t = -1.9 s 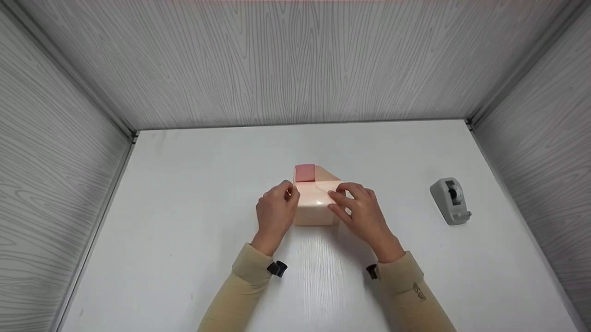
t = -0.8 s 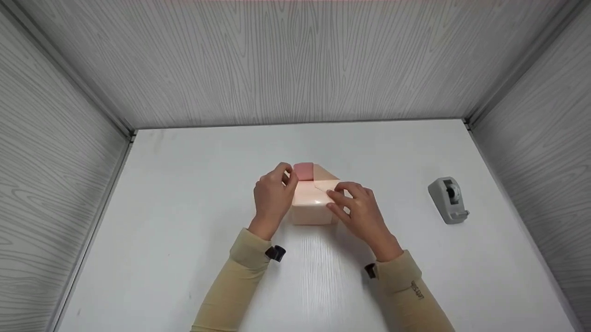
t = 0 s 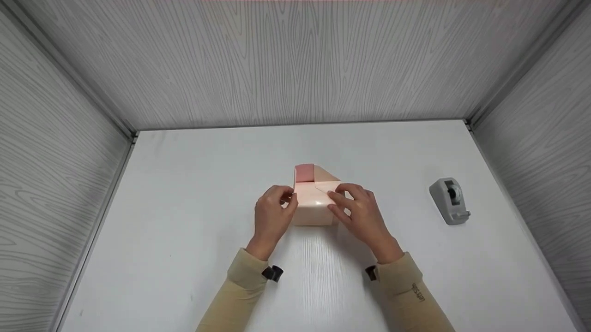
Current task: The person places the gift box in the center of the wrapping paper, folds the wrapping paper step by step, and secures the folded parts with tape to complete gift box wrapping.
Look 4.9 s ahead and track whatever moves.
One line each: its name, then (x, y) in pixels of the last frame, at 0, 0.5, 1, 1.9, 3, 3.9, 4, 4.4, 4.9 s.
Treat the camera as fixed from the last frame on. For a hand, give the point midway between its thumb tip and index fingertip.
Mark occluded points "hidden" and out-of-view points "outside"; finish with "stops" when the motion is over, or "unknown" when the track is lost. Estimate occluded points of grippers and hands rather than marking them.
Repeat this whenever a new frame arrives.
left hand: (291, 189) (298, 188) (304, 190) (312, 191) (297, 200) (312, 192) (308, 189) (296, 176) (299, 176)

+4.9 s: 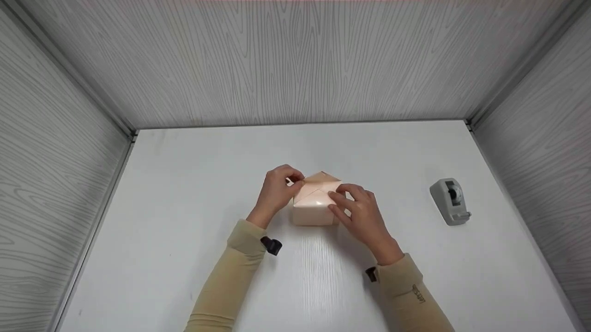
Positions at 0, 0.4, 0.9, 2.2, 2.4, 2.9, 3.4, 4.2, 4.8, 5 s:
left hand: (300, 176) (302, 173) (306, 171) (316, 177) (317, 185) (316, 192) (314, 198) (308, 187) stops

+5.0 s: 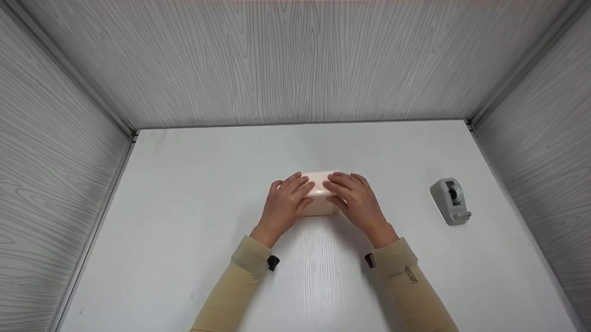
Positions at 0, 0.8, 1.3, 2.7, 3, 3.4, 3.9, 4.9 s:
piece of clear tape: hidden hidden hidden (459, 205) (460, 207) (460, 207) (460, 209) (466, 218)
right hand: (322, 186) (349, 192) (420, 190) (459, 203) (460, 203) (462, 203) (464, 205) (463, 217)

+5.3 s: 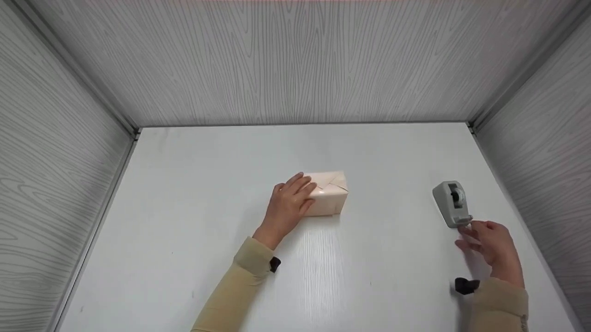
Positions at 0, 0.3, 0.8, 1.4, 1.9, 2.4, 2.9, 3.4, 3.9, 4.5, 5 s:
piece of clear tape: (467, 220) (468, 220) (466, 221) (464, 220) (404, 212) (346, 197) (324, 190) (322, 189) (323, 192) stops
right hand: (463, 220) (463, 222) (465, 224) (460, 223) (399, 214) (343, 205) (320, 195) (318, 191) (318, 194) (319, 197) (319, 201)

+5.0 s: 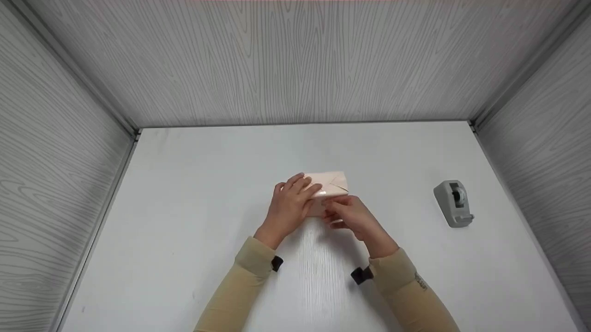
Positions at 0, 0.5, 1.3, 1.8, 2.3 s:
gift box in peach wrapping paper: (322, 194) (322, 193) (321, 193) (318, 194) (321, 210)
left hand: (314, 189) (315, 189) (301, 187) (293, 192) (297, 195)
right hand: (319, 201) (318, 200) (344, 197) (337, 196) (337, 201)

